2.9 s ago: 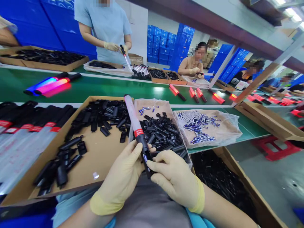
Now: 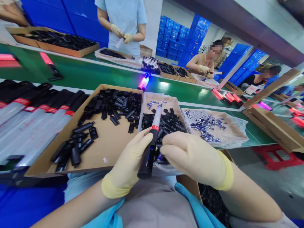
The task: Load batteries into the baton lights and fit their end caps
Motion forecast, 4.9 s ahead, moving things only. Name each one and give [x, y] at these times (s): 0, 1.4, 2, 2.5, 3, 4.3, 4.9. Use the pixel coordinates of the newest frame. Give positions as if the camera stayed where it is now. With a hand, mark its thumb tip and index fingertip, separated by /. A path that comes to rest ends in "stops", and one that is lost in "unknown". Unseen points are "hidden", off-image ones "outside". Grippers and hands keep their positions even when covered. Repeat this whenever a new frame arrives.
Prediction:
baton light with black handle: [154, 136] [63, 121] [98, 125] [97, 121] [154, 71] [213, 92] [213, 92]
black plastic battery cover: hidden [101, 134] [100, 163] [99, 158] hidden hidden hidden
left hand: [159, 135]/[157, 130] [68, 125]/[88, 117] [100, 134]/[114, 121] [110, 133]/[117, 124] [78, 122]/[106, 115] unknown
right hand: [167, 152]/[165, 159] [103, 133]/[97, 127] [110, 149]/[93, 151] [110, 165]/[99, 160] [156, 92]/[153, 92] [185, 140]/[177, 134] [179, 161]/[181, 150]

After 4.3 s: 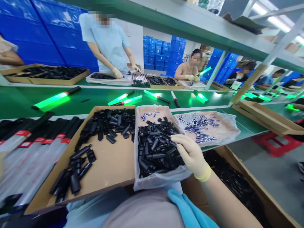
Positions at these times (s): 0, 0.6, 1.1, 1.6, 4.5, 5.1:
baton light with black handle: hidden [156, 127] [144, 144] [144, 146] [140, 150] [147, 151]
blue and silver battery: hidden hidden hidden [188, 136] [134, 175] [144, 176]
right hand: [178, 146]/[170, 142] [170, 166]/[170, 156] [199, 136]/[199, 137] [192, 138]/[191, 140] [199, 141]/[198, 144] [161, 168]/[163, 174]

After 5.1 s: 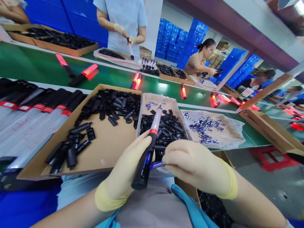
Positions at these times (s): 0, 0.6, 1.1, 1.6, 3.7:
baton light with black handle: [152, 139] [135, 143] [80, 147] outside [79, 116]
blue and silver battery: [144, 165] hidden hidden outside hidden
blue and silver battery: [157, 165] [120, 176] [42, 197] outside hidden
left hand: [153, 137]/[155, 130] [136, 150]/[145, 135] [99, 157]/[116, 135] outside unknown
right hand: [166, 161]/[166, 168] [130, 166]/[129, 171] [55, 185]/[60, 187] [79, 144]/[63, 145] [90, 152]/[94, 134]

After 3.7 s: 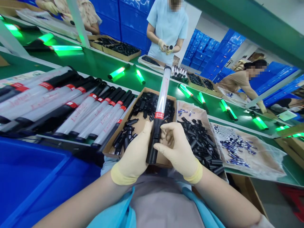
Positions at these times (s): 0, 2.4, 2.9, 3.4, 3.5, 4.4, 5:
baton light with black handle: [160, 115] [264, 111] [264, 111] [264, 111] [264, 111] hidden hidden
baton light with black handle: hidden [193, 133] [205, 136] [205, 136] [203, 135] [193, 131] [209, 143]
blue and silver battery: hidden hidden hidden [210, 158] [208, 160] [191, 157] [203, 164]
right hand: [156, 142]/[161, 130] [232, 147]/[225, 148] [229, 149]/[229, 150] [212, 164]/[211, 162] [210, 166]/[209, 163] [231, 159]/[229, 158] [233, 155]/[229, 149]

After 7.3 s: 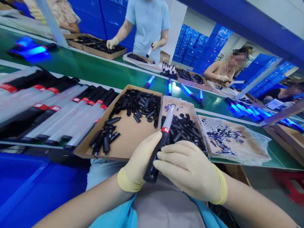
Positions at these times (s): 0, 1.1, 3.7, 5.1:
baton light with black handle: [163, 137] [108, 119] [40, 105] [11, 114]
blue and silver battery: hidden [100, 149] [37, 139] [7, 158]
blue and silver battery: hidden [105, 149] [46, 138] [19, 156]
left hand: [159, 148]/[161, 135] [102, 119]/[114, 130] [39, 107]/[51, 117] [4, 121]/[30, 128]
right hand: [164, 165]/[154, 164] [126, 138]/[126, 130] [161, 130]/[159, 131] unknown

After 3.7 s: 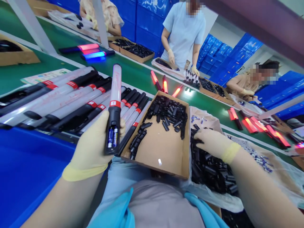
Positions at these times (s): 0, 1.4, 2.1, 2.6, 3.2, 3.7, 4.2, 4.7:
baton light with black handle: [115, 108] [97, 114] [116, 113] [160, 121] [128, 109] [149, 121] [164, 133] [172, 143]
blue and silver battery: [110, 137] [91, 151] [108, 148] [152, 147] [124, 141] [141, 150] [157, 164] hidden
blue and silver battery: [115, 137] [98, 151] [114, 147] [156, 147] [129, 141] [145, 151] [162, 163] hidden
black plastic battery cover: hidden hidden hidden hidden hidden [177, 140] [188, 164] [192, 175]
left hand: [114, 110]/[120, 119] [91, 119]/[106, 127] [111, 116]/[122, 131] [159, 123]/[161, 132] [126, 114]/[134, 125] [147, 123]/[151, 136] [162, 132]/[166, 145] [173, 142]/[175, 146]

